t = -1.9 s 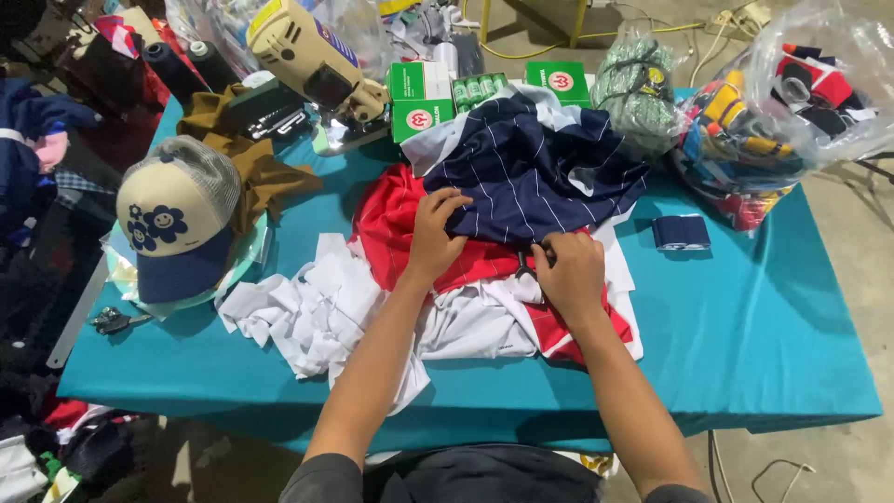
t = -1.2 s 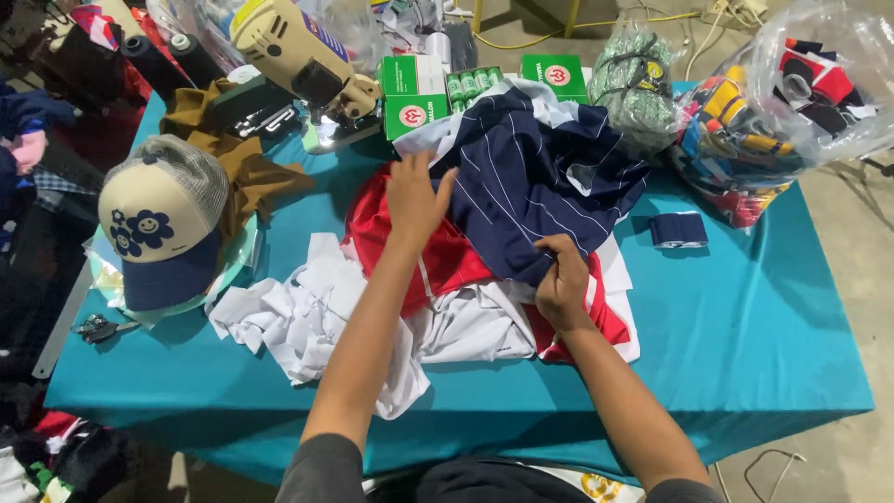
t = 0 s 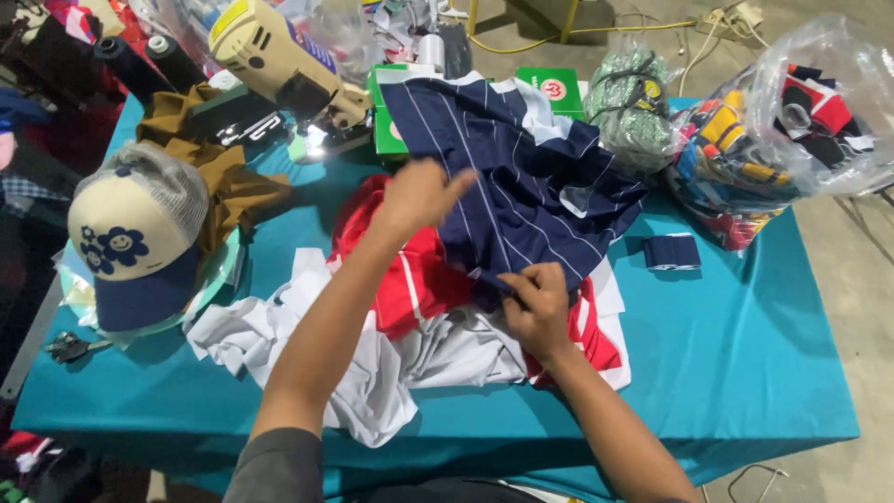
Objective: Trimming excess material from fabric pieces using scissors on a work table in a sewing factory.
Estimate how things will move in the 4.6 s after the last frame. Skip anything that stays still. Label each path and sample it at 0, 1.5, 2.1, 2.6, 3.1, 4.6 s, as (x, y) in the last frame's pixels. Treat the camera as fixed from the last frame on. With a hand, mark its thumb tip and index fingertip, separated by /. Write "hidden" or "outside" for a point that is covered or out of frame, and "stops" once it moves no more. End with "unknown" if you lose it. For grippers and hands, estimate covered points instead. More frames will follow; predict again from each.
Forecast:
navy pinstriped fabric: (520, 189) (512, 189) (501, 161) stops
large black tailor's scissors: hidden (567, 293) (567, 293) (506, 253) (547, 261) (654, 228)
left hand: (476, 180)/(446, 210) (478, 266)/(474, 257) (448, 192)/(468, 192) (429, 195)/(427, 191) (414, 210)/(405, 199) (626, 174)/(632, 153)
right hand: (510, 289)/(503, 279) (497, 289)/(485, 276) (511, 278)/(504, 271) (515, 304)/(532, 267) (568, 293)/(572, 266) (684, 355)/(658, 282)

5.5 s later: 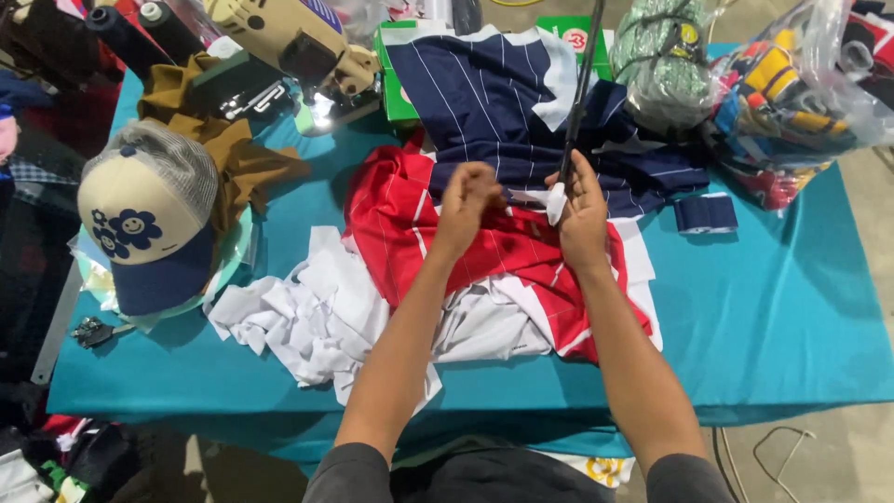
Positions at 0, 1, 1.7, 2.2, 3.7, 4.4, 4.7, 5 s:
navy pinstriped fabric: (524, 126) (525, 126) (524, 126) (546, 80) (520, 105) stops
large black tailor's scissors: (570, 147) (586, 143) (603, 140) (621, 134) (590, 135) (553, 266) (548, 263) (522, 217)
left hand: (488, 178)/(490, 173) (458, 168)/(430, 176) (503, 189)/(488, 212) (535, 71)/(534, 79) (463, 136)/(479, 134) (472, 125)/(463, 112) (500, 150)/(487, 132) (503, 156)/(489, 117)
right hand: (553, 192)/(575, 150) (563, 183)/(571, 154) (590, 182)/(588, 154) (607, 188)/(598, 154) (582, 185)/(575, 158) (591, 325)/(567, 292) (574, 329)/(539, 299) (533, 288)/(521, 271)

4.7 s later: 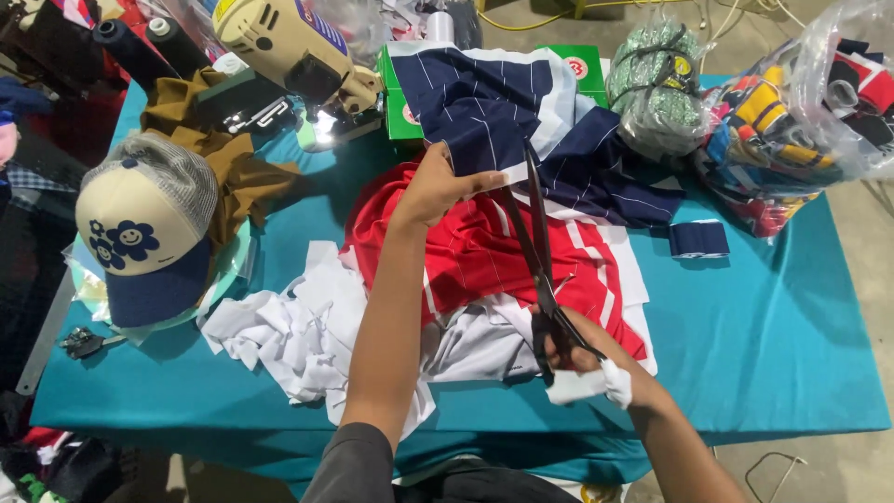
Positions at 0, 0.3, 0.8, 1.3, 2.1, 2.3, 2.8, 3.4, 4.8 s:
large black tailor's scissors: (543, 286) (519, 240) (515, 229) (510, 233) (507, 234) (508, 234) (507, 233) (509, 235) (563, 296)
left hand: (499, 175)/(487, 157) (501, 182)/(489, 144) (496, 191)/(481, 137) (489, 204)/(477, 137) (492, 199)/(475, 144) (492, 200)/(477, 148) (491, 203)/(477, 144) (493, 205)/(477, 146) (462, 156)/(441, 196)
right hand: (569, 353)/(534, 322) (529, 311)/(517, 293) (518, 303)/(512, 283) (512, 309)/(508, 263) (509, 307)/(510, 263) (509, 308)/(511, 264) (506, 308)/(508, 268) (502, 306)/(505, 270) (593, 364)/(556, 356)

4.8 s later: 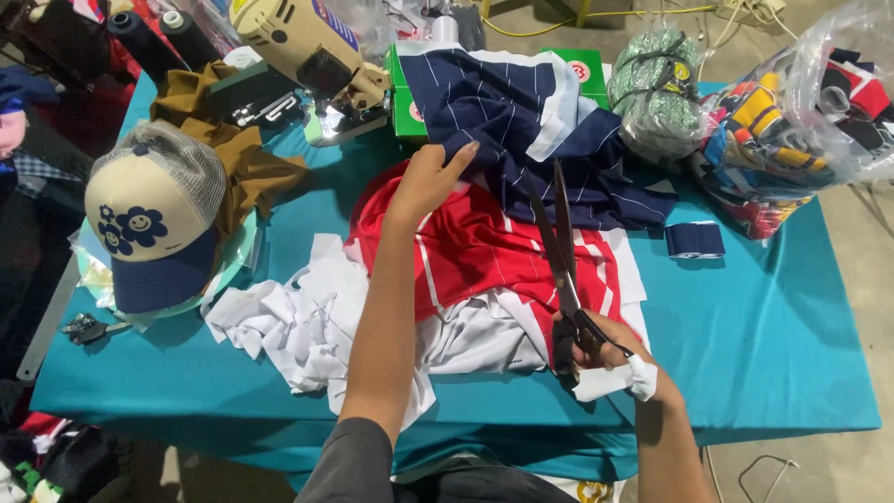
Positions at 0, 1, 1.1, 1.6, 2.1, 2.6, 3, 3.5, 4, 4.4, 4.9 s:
large black tailor's scissors: (566, 286) (537, 293) (533, 280) (509, 219) (520, 218) (520, 225) (513, 229) (514, 228) (510, 226) stops
left hand: (469, 150)/(447, 188) (501, 158)/(473, 179) (493, 166)/(484, 180) (480, 165)/(487, 179) (487, 161)/(500, 168) (463, 109)/(485, 123) (449, 125)/(465, 134) (444, 122)/(452, 125) (443, 120)/(442, 118) (441, 118)/(435, 113) (442, 119)/(429, 112)
right hand: (596, 350)/(558, 346) (552, 367)/(523, 344) (543, 351)/(519, 333) (513, 285)/(508, 276) (515, 285)/(513, 275) (516, 293)/(510, 283) (513, 301)/(514, 287) (513, 301)/(512, 286) (505, 299)/(513, 288) stops

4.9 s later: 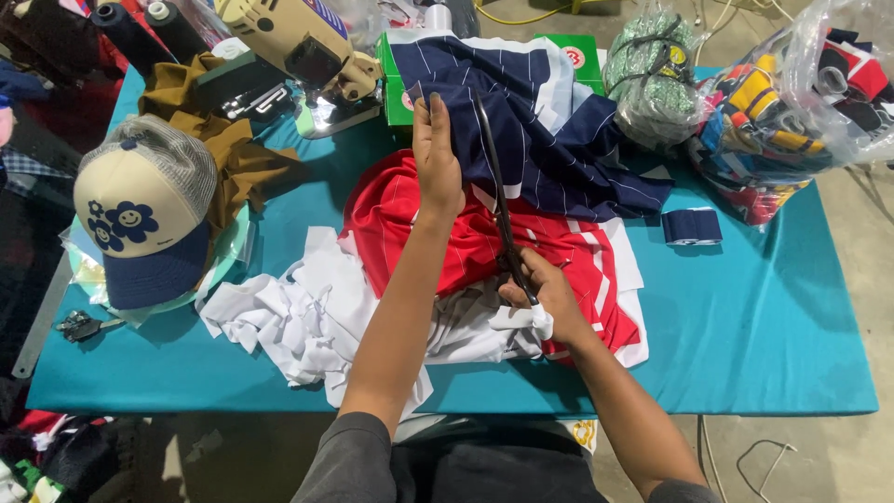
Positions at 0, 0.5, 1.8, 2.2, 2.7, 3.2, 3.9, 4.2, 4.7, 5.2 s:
large black tailor's scissors: (501, 215) (502, 215) (568, 219) (542, 261) (537, 256) (527, 231) (530, 218) stops
left hand: (435, 108)/(421, 101) (435, 108)/(419, 102) (479, 134)/(483, 137) (441, 125)/(454, 135) (466, 119)/(476, 110) (467, 128)/(478, 122) (494, 136)/(505, 160) (489, 136)/(499, 159) (482, 144)/(500, 133) (477, 147)/(495, 136)
right hand: (497, 285)/(505, 275) (497, 287)/(503, 275) (610, 295)/(551, 284) (601, 319)/(560, 317) (574, 309)/(539, 305) (538, 300)/(527, 282) (523, 289)/(525, 274) (521, 286)/(528, 273) (520, 293)/(527, 274) (515, 292)/(526, 273)

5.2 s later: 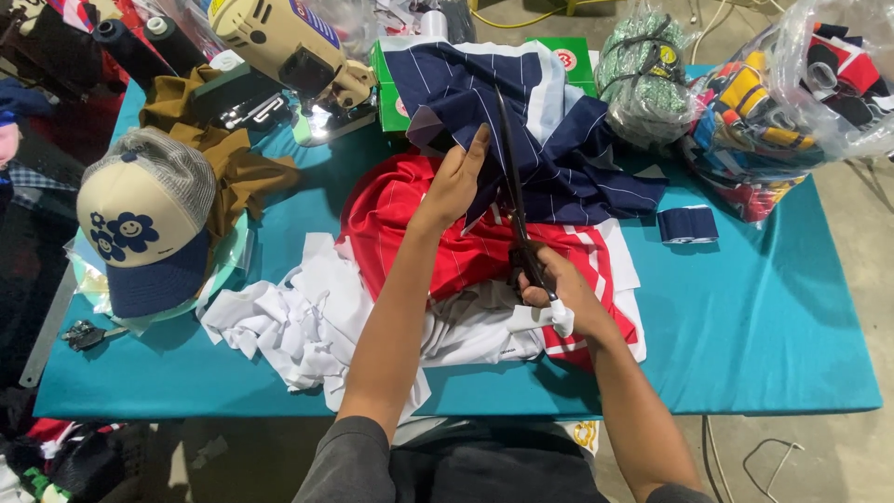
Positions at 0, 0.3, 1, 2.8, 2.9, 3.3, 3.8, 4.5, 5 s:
large black tailor's scissors: (517, 219) (517, 219) (513, 218) (576, 254) (583, 230) (566, 178) (584, 182) (586, 182) (570, 178)
left hand: (470, 151)/(488, 140) (471, 150)/(489, 142) (472, 141)/(492, 144) (420, 135)/(430, 125) (454, 153)/(460, 136) (509, 153)/(506, 169) (472, 124)/(476, 136) (493, 166)/(498, 161) (487, 144)/(482, 171)
right hand: (508, 294)/(520, 275) (507, 294)/(521, 276) (505, 281)/(515, 270) (594, 306)/(570, 304) (589, 290)/(575, 279) (563, 223)/(548, 233) (569, 226)/(558, 206) (574, 220)/(557, 215) (561, 228)/(547, 212)

